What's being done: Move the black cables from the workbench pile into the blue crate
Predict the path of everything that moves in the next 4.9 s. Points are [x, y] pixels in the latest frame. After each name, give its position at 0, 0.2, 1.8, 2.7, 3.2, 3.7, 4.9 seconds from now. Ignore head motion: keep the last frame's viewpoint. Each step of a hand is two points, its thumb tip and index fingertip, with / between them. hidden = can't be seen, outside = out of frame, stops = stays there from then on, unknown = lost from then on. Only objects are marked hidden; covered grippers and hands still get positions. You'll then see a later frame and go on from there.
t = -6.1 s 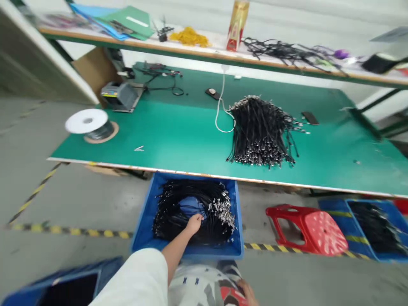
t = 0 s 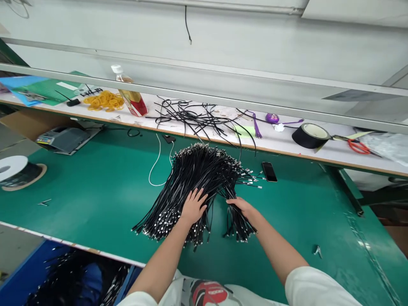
bundle of black cables: [233, 201] [238, 208] hidden hidden hidden [356, 283] [188, 230]
left hand: [205, 204]/[208, 194] [207, 206]/[208, 195] [213, 195]/[209, 181] [212, 194]/[209, 180] [218, 192]/[211, 180] unknown
right hand: [226, 202]/[228, 201] [231, 210]/[233, 210] unknown

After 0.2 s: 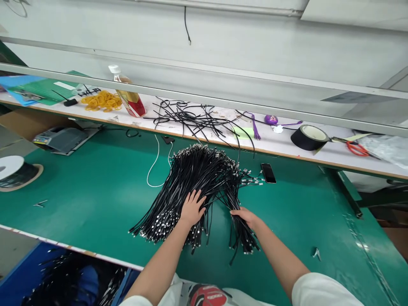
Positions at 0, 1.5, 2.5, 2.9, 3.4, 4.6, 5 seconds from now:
bundle of black cables: [236, 209] hidden hidden hidden [353, 290] [183, 234] [162, 260]
left hand: [205, 207]/[206, 197] [211, 196]/[207, 182] [210, 195]/[207, 181] [217, 193]/[209, 180] unknown

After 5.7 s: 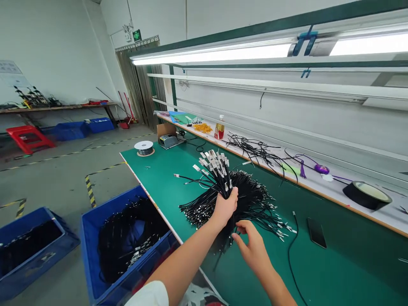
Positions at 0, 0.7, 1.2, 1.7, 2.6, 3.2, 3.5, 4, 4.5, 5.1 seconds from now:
bundle of black cables: [225, 194] [221, 195] [218, 196] [217, 202] [221, 198] [231, 198] [228, 198] [224, 201] [220, 209] [220, 215]
right hand: [234, 233]/[235, 227] [237, 232]/[235, 231] [217, 200]/[210, 196] [225, 202]/[221, 207] [228, 199]/[225, 200] [242, 199]/[238, 200] [235, 203]/[233, 203] [234, 204]/[225, 199] [233, 206]/[232, 211] [230, 212]/[226, 212]

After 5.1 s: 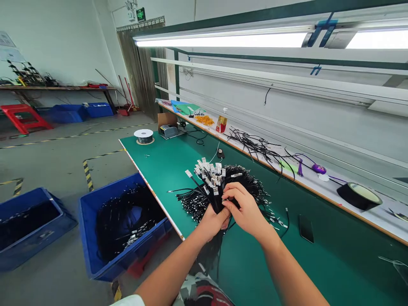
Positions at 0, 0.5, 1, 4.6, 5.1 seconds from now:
bundle of black cables: [217, 204] [218, 211] [217, 211] outside outside
left hand: [232, 204]/[226, 210] [234, 213]/[227, 219] [234, 214]/[227, 220] unknown
right hand: [227, 201]/[223, 201] [229, 192]/[220, 184] [227, 187]/[221, 184] outside outside

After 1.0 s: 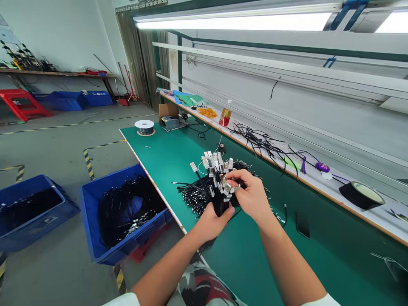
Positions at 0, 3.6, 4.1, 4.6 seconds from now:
bundle of black cables: [219, 204] outside outside outside
right hand: [230, 181]/[225, 177] outside outside [20, 249]/outside

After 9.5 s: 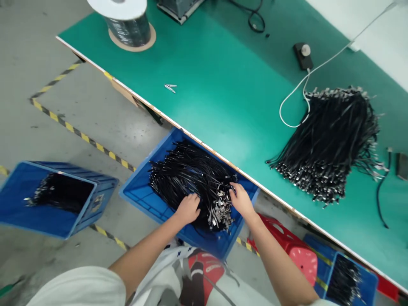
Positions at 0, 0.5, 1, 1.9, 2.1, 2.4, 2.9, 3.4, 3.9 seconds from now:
bundle of black cables: [194, 183] [193, 187] [191, 194] [188, 199] [187, 202] [184, 203] [186, 205] [183, 189] [188, 204]
right hand: [229, 190]/[227, 184] [231, 204]/[227, 197] [225, 192]/[220, 185] [208, 202]/[207, 203] [212, 204]/[210, 206] [216, 199]/[211, 203] [227, 231]/[219, 215] [228, 170]/[220, 179] [221, 187]/[216, 189]

